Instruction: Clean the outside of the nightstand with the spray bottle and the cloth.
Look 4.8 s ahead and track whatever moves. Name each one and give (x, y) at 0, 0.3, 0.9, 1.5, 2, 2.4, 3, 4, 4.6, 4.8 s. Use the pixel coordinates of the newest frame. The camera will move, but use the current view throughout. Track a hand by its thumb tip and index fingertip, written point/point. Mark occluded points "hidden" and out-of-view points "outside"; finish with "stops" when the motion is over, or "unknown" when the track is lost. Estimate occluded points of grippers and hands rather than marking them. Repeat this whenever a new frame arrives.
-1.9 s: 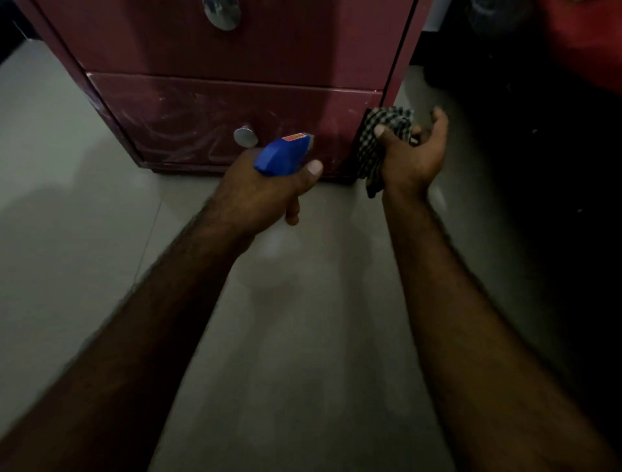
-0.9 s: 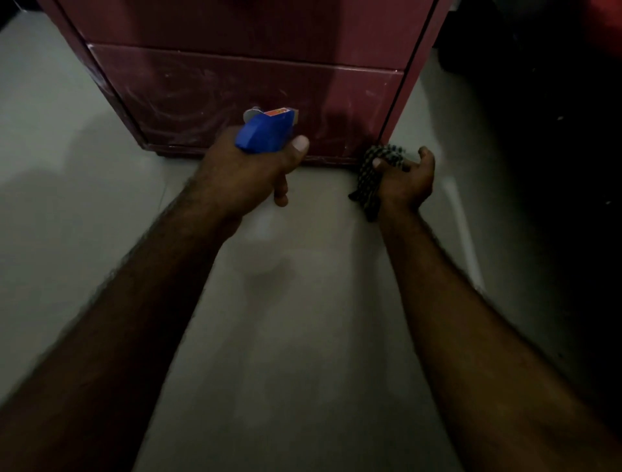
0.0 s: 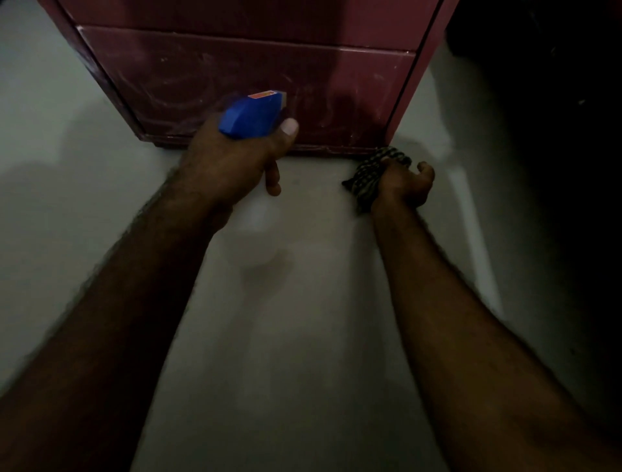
clear spray bottle with blue nozzle: (252, 117) (260, 117) (253, 117) (254, 111) (260, 111) (264, 109) (266, 109) (255, 101) (247, 98) (247, 95)
left hand: (294, 123)/(277, 109) (302, 126)/(288, 109) (293, 120)/(278, 112) (295, 114)/(283, 101) (303, 115)/(290, 105) (310, 113)/(297, 105) (311, 112)/(302, 100) (305, 102)/(291, 81) (298, 97)/(286, 68) (295, 96)/(285, 66)
right hand: (383, 164)/(413, 163) (378, 162)/(411, 163) (348, 159)/(383, 162) (361, 156)/(398, 160) (363, 129)/(410, 127) (371, 114)/(422, 108) (379, 104)/(431, 102) (391, 47)/(447, 48) (372, 55)/(422, 54) (366, 67)/(397, 72)

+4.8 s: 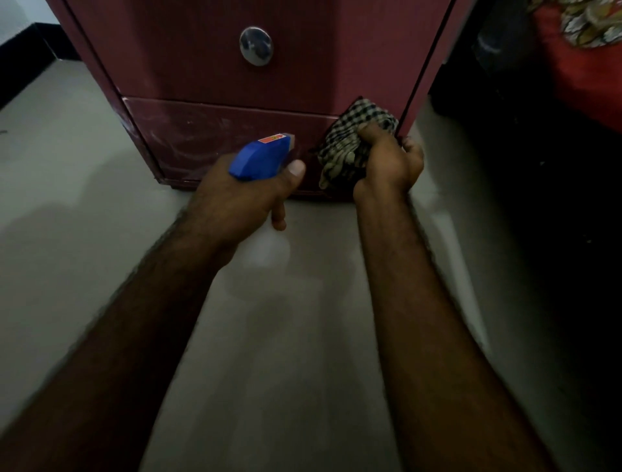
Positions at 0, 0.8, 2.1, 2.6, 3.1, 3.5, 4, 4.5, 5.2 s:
clear spray bottle with blue nozzle: (260, 160) (262, 161) (250, 169) (247, 178) (244, 179) (248, 188) (237, 180) (224, 178) (219, 177)
left hand: (299, 161)/(291, 139) (304, 164)/(295, 140) (284, 172)/(275, 156) (283, 180)/(272, 170) (274, 182)/(260, 169) (281, 189)/(270, 179) (271, 183)/(260, 173) (259, 181)/(249, 169) (255, 181)/(245, 165)
right hand: (358, 134)/(385, 136) (382, 133)/(410, 148) (350, 147)/(385, 143) (349, 156)/(383, 156) (345, 179)/(375, 179) (343, 186)/(372, 186) (321, 194)/(351, 192) (321, 199)/(349, 199) (314, 198)/(342, 199)

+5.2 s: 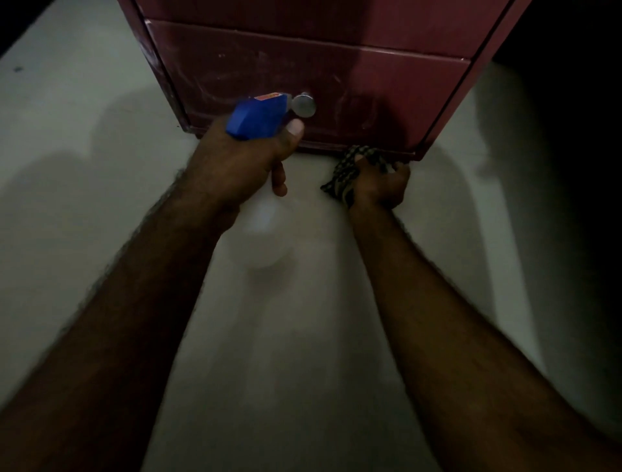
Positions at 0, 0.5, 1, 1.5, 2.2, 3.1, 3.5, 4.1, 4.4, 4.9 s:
clear spray bottle with blue nozzle: (258, 119) (261, 104) (273, 111) (265, 109) (264, 110) (263, 108) (262, 107) (254, 103) (258, 105) (264, 105)
left hand: (301, 125)/(286, 107) (307, 109)/(288, 97) (316, 115)/(302, 108) (309, 115)/(298, 106) (307, 112)/(295, 103) (306, 110)/(294, 96) (301, 109)/(290, 94) (302, 107)/(291, 93) (303, 107)/(292, 94) (308, 109)/(299, 102)
right hand: (352, 155)/(382, 158) (366, 155)/(393, 158) (367, 144)/(396, 148) (368, 143)/(396, 149) (374, 111)/(406, 118) (373, 93)/(402, 102) (393, 71)/(419, 83) (385, 68)/(425, 83) (372, 82)/(413, 90) (361, 85)/(397, 95)

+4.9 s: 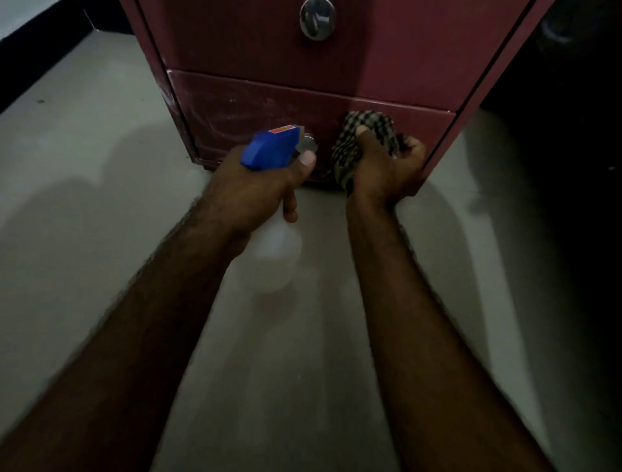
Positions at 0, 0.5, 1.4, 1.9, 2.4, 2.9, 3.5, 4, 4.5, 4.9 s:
clear spray bottle with blue nozzle: (271, 150) (264, 152) (264, 158) (274, 183) (275, 186) (266, 185) (258, 170) (253, 170) (245, 168) (243, 165)
left hand: (311, 154)/(302, 148) (301, 156)/(292, 145) (299, 163)/(283, 148) (309, 190)/(294, 183) (308, 192)/(287, 188) (300, 191)/(280, 185) (292, 174)/(279, 167) (288, 174)/(275, 162) (280, 169)/(269, 160) (279, 166)/(268, 160)
right hand: (358, 130)/(392, 139) (340, 141)/(374, 144) (343, 160)/(379, 162) (377, 174)/(408, 178) (365, 175)/(395, 180) (349, 182)/(378, 186) (340, 188)/(367, 193) (333, 190)/(362, 195) (328, 183)/(357, 191) (333, 174)/(360, 182)

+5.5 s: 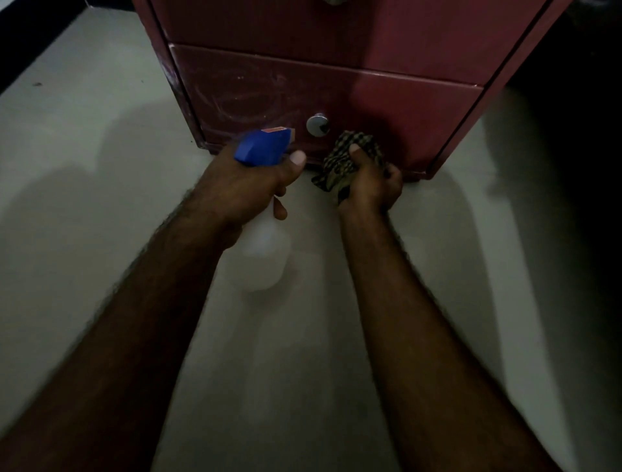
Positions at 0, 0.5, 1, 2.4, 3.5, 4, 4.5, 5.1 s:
clear spray bottle with blue nozzle: (262, 148) (255, 148) (245, 146) (237, 147) (226, 143) (222, 139) (216, 141) (215, 139)
left hand: (300, 151)/(285, 136) (294, 151)/(280, 141) (284, 146)/(270, 141) (276, 148)/(263, 142) (265, 145)/(250, 139) (259, 140)/(244, 134) (253, 140)/(239, 136) (253, 139)/(239, 138)
right hand: (346, 156)/(368, 162) (343, 149)/(369, 156) (343, 162)/(369, 171) (326, 173)/(352, 178) (317, 171)/(344, 178) (310, 170)/(336, 178) (304, 165)/(325, 171) (314, 157)/(336, 163)

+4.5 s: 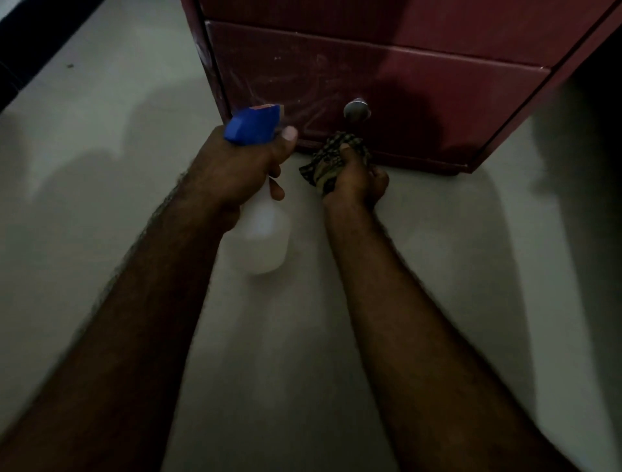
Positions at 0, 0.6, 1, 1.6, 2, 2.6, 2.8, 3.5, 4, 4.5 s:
clear spray bottle with blue nozzle: (253, 126) (251, 124) (254, 127) (286, 132) (307, 131) (305, 130) (296, 124) (276, 125) (267, 117) (258, 118)
left hand: (292, 125)/(275, 121) (292, 125)/(275, 123) (295, 126)/(278, 125) (329, 134)/(311, 118) (351, 132)/(330, 122) (342, 130)/(320, 118) (332, 120)/(310, 113) (313, 117)/(288, 115) (305, 111)/(281, 108) (296, 111)/(274, 108)
right hand: (336, 154)/(358, 161) (349, 145)/(370, 153) (350, 140)/(369, 144) (391, 134)/(381, 134) (388, 143)/(400, 137) (434, 111)/(481, 112) (441, 110)/(485, 113) (409, 99)/(454, 93) (367, 90)/(415, 68) (354, 79)/(403, 44)

